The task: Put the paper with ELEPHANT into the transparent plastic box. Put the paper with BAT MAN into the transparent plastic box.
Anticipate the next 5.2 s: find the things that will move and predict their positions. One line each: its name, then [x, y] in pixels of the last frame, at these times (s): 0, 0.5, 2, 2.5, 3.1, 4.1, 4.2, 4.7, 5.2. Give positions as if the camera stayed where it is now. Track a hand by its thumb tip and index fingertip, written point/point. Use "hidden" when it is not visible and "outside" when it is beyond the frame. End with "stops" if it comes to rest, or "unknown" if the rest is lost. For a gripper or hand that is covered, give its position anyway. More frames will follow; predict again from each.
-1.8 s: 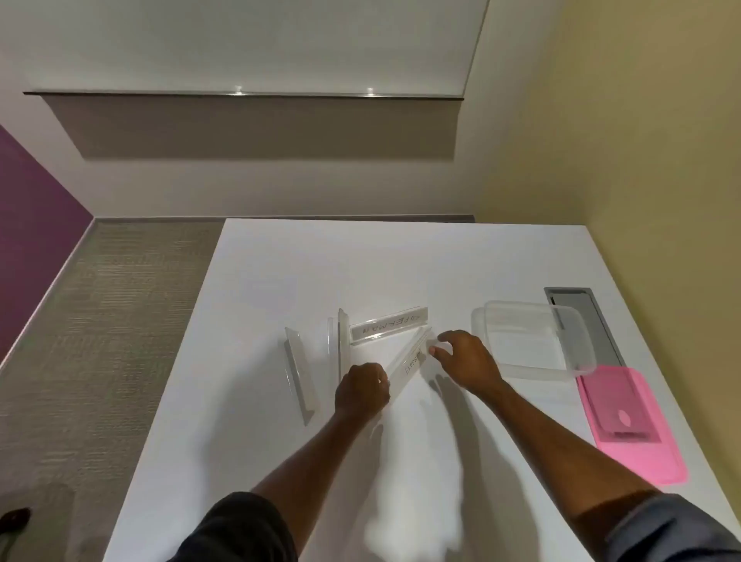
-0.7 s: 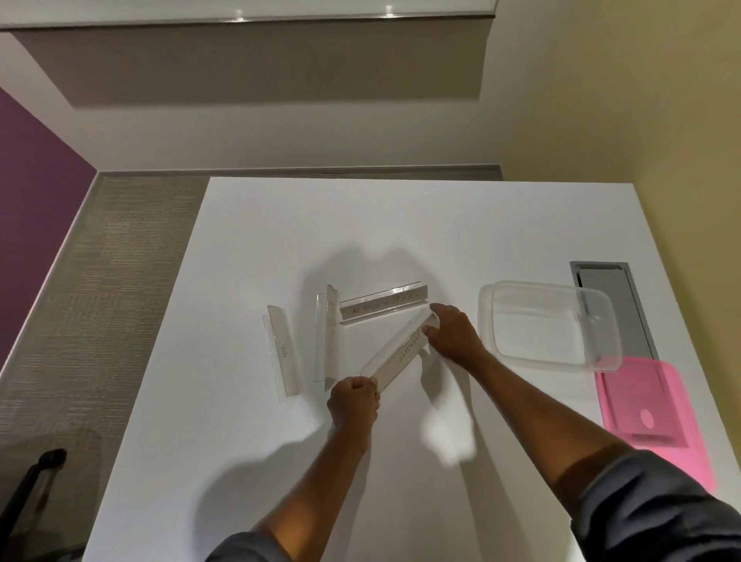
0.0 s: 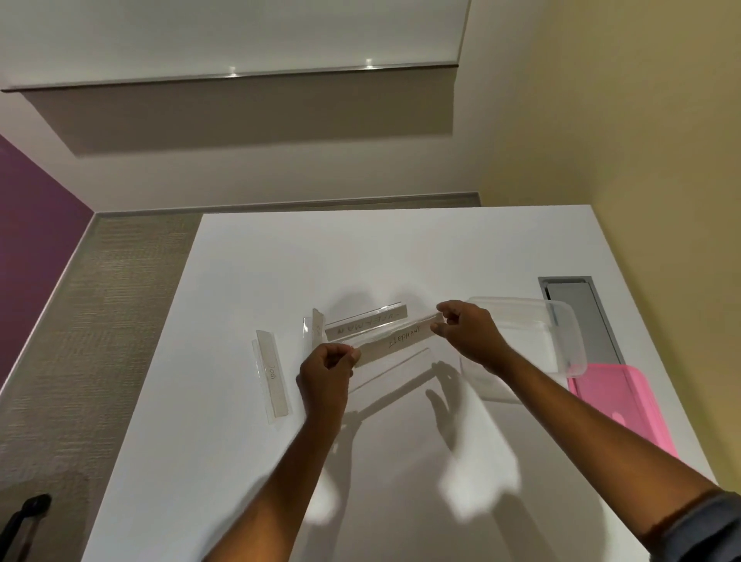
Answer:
ELEPHANT paper name card: [394, 341] [454, 339] [515, 334] [507, 336] [510, 331] stops
BAT MAN paper name card: [315, 329] [315, 329] [315, 329] [315, 329] [315, 329] [315, 329] [315, 329] [317, 354] [317, 347]
left hand: [356, 354]/[352, 353] [399, 344]/[399, 339] [485, 331]/[495, 329] [489, 340]/[485, 338] [498, 334]/[497, 332] [326, 370]/[327, 364] [313, 375]/[310, 369] [311, 386]/[315, 390] [304, 381]/[307, 382]
right hand: [435, 326]/[440, 309] [495, 345]/[500, 310] [549, 340]/[542, 327] [549, 336]/[537, 329] [546, 329]/[539, 325] [371, 371]/[372, 360] [356, 379]/[359, 369] [324, 388]/[334, 371] [309, 372]/[323, 359]

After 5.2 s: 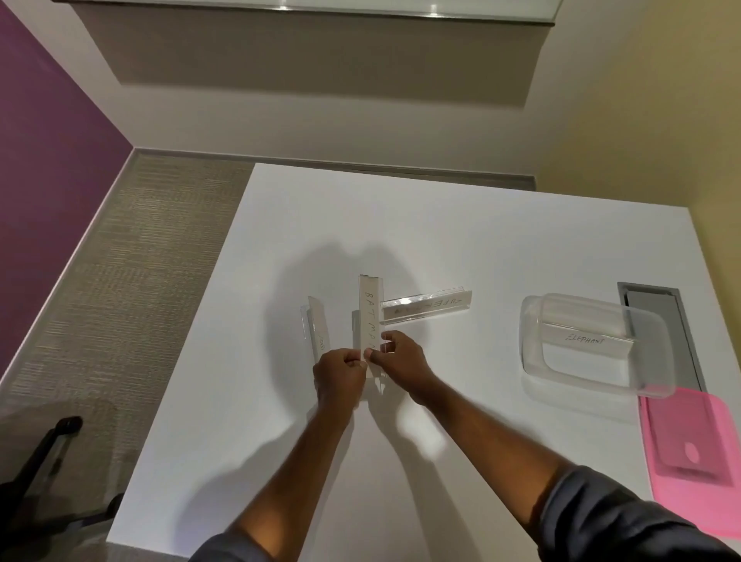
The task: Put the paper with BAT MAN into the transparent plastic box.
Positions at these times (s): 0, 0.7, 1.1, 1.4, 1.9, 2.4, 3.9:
BAT MAN paper name card: [370, 323] [417, 311] [474, 341] [511, 353] [593, 351] [608, 354] [598, 369]
left hand: [360, 359]/[363, 360] [408, 352]/[407, 336] [450, 347]/[457, 288] [479, 361]/[494, 319] [556, 359]/[567, 323] [561, 361]/[574, 327] [576, 344]/[578, 324]
right hand: [367, 351]/[379, 338] [416, 354]/[432, 331] [500, 386]/[497, 348] [554, 395]/[543, 353] [644, 391]/[635, 344] [657, 383]/[649, 344] [627, 366]/[622, 341]

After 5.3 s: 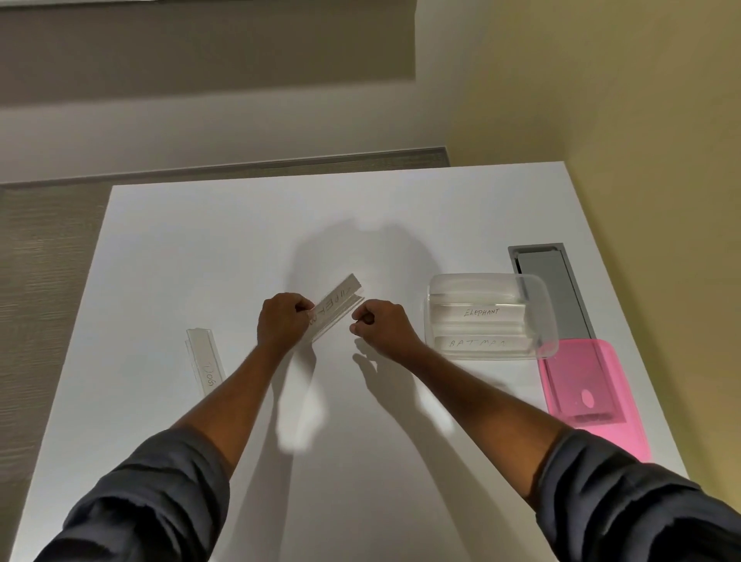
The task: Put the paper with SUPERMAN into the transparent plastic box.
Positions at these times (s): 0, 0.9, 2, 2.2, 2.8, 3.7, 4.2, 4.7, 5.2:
SUPERMAN paper name card: [330, 308] [333, 284] [425, 348] [459, 347] [505, 318] [484, 312] [480, 315] [475, 318] [475, 318]
left hand: [307, 315]/[313, 313] [336, 307]/[329, 302] [393, 364]/[401, 325] [424, 358]/[431, 321] [466, 328]/[471, 291] [448, 300]/[453, 299] [450, 302]/[452, 297] [415, 301]/[422, 290] [273, 369]/[277, 357]
right hand: [356, 329]/[357, 324] [334, 335]/[357, 301] [469, 381]/[459, 333] [499, 372]/[490, 325] [541, 327]/[532, 297] [526, 306]/[516, 303] [522, 306]/[514, 301] [490, 314]/[489, 310] [326, 383]/[324, 373]

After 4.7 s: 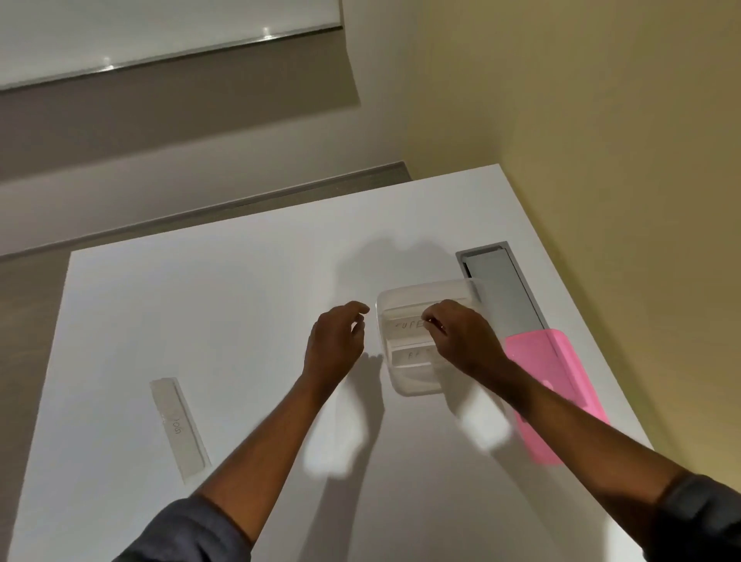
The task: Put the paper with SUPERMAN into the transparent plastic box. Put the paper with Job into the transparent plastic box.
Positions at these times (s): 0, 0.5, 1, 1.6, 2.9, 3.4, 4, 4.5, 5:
Job paper name card: [178, 428] [178, 428] [178, 428] [168, 429] [247, 398] [322, 390] [414, 348] [441, 335] [444, 345]
left hand: [355, 322]/[362, 310] [226, 411]/[230, 398] [165, 469]/[154, 467] [168, 475]/[170, 470] [218, 420]/[179, 367] [290, 421]/[299, 376] [363, 359]/[381, 337] [392, 341]/[404, 333] [403, 346]/[408, 335]
right hand: [430, 323]/[430, 319] [277, 416]/[276, 407] [191, 483]/[200, 448] [181, 478]/[193, 445] [272, 442]/[280, 405] [361, 411]/[348, 375] [451, 354]/[432, 324] [474, 335]/[465, 324] [474, 340]/[461, 325]

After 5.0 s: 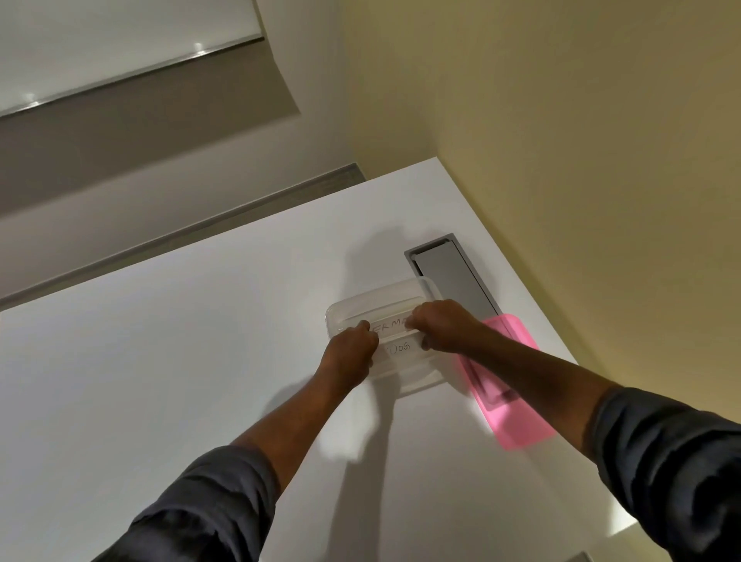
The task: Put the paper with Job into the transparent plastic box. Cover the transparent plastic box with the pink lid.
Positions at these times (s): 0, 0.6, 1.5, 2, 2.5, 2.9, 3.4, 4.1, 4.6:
pink plastic lid: [506, 384] [506, 384] [506, 384] [514, 378] [541, 334] [491, 319] [431, 325] [392, 326] [389, 328]
left hand: [359, 357]/[363, 344] [358, 359]/[363, 345] [476, 396]/[477, 394] [483, 396]/[485, 390] [482, 319]/[497, 346] [448, 299]/[454, 299] [388, 318]/[388, 313] [329, 340]/[332, 340] [329, 346]/[329, 341]
right hand: [428, 339]/[414, 326] [426, 335]/[417, 330] [537, 364]/[543, 349] [550, 370]/[550, 360] [591, 322]/[585, 304] [529, 346]/[518, 332] [494, 305]/[494, 305] [447, 302]/[444, 313] [442, 301]/[444, 295]

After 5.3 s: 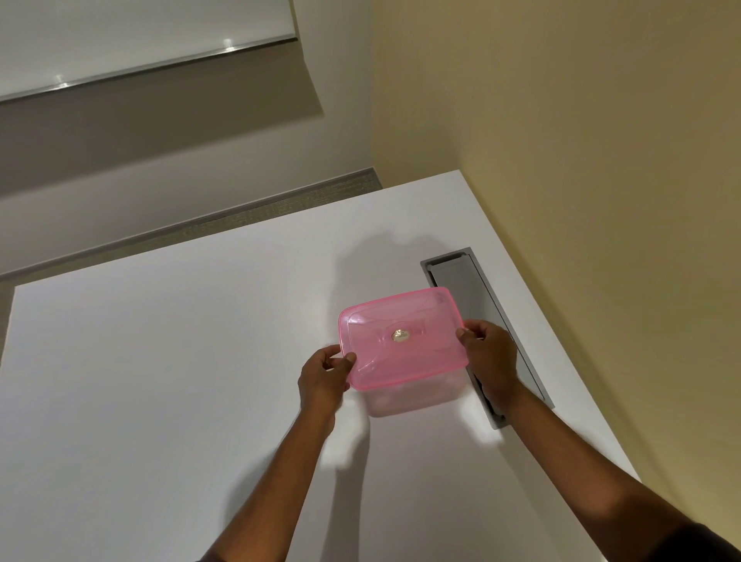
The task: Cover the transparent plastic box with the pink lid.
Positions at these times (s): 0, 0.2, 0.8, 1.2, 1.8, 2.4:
left hand: [350, 357]/[341, 350] [352, 369]/[344, 363] [343, 328]/[334, 329] [339, 313]/[343, 312] [338, 320]/[349, 316] [337, 307]/[340, 323]
right hand: [463, 333]/[460, 332] [465, 345]/[465, 345] [467, 347]/[464, 348] [466, 347]/[465, 346] [435, 278]/[447, 295] [441, 271]/[446, 288]

